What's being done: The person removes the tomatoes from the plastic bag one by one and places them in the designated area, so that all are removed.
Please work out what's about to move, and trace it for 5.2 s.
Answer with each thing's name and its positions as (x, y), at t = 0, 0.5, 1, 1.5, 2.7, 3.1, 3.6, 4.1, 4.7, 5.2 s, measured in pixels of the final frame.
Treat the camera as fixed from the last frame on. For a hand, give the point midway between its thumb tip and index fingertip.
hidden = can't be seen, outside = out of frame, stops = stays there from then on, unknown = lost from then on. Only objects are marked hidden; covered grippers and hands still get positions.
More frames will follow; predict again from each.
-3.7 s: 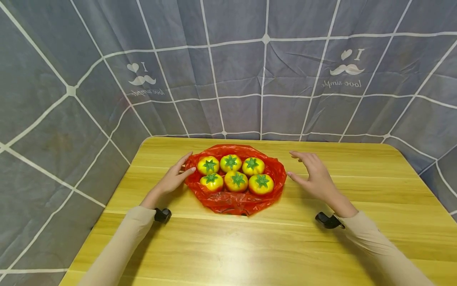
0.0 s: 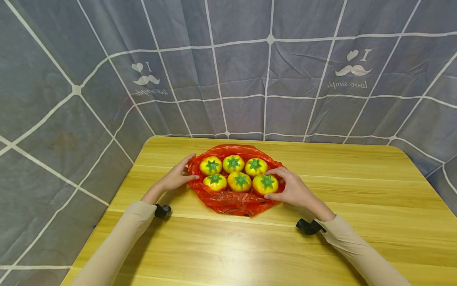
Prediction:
yellow-red tomato with green top: (265, 184) (266, 184) (271, 183) (284, 180) (314, 174) (314, 177) (307, 176) stops
right hand: (263, 186) (263, 186) (268, 186) (282, 182) (313, 176) (312, 177) (304, 176) (304, 174) (304, 172) (307, 170)

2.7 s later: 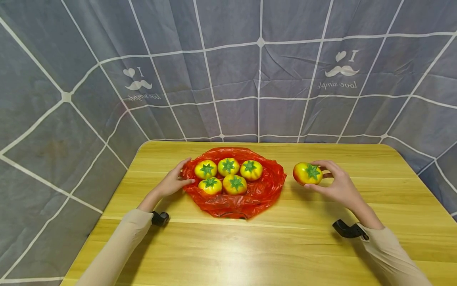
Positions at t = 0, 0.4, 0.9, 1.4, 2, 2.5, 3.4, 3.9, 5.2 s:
yellow-red tomato with green top: (307, 174) (307, 176) (300, 175) (298, 175) stops
right hand: (307, 176) (306, 177) (299, 176) (298, 174) (299, 172) (301, 170) (287, 166) (266, 169) (250, 167)

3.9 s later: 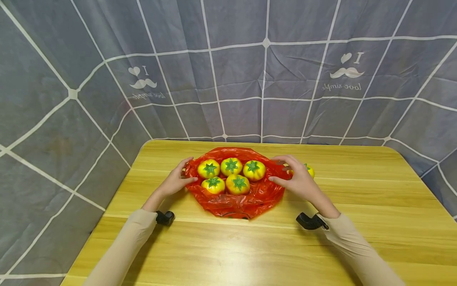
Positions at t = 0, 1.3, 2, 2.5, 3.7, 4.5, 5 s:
yellow-red tomato with green top: (254, 170) (254, 170) (254, 170) (254, 169) (258, 169) (270, 169) (283, 168)
right hand: (269, 169) (253, 167) (252, 170) (252, 170) (256, 170) (267, 170) (282, 169)

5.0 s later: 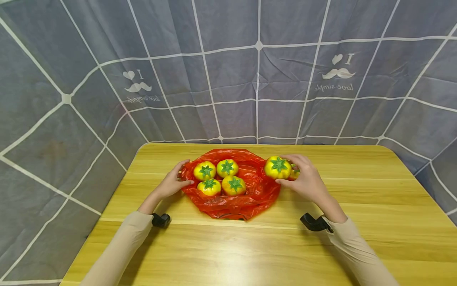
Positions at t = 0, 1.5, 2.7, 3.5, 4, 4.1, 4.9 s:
yellow-red tomato with green top: (278, 168) (334, 177) (322, 177) stops
right hand: (277, 170) (334, 177) (322, 178) (322, 178) (326, 176) (326, 175) (298, 174)

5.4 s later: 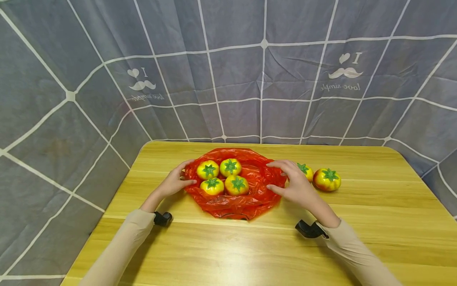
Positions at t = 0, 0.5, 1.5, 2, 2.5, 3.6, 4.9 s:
right hand: (266, 177) (244, 180) (237, 183) (236, 185) (235, 186) (234, 187) (242, 186)

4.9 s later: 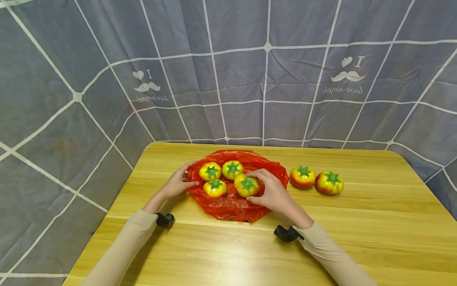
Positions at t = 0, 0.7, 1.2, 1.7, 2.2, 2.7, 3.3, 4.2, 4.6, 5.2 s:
yellow-orange tomato with green top: (246, 185) (260, 181) (269, 185) (277, 183) (292, 183) (313, 183) (338, 189) (360, 185) (363, 184) (360, 186)
right hand: (244, 188) (258, 184) (267, 188) (276, 186) (291, 187) (313, 186) (338, 193) (360, 189) stops

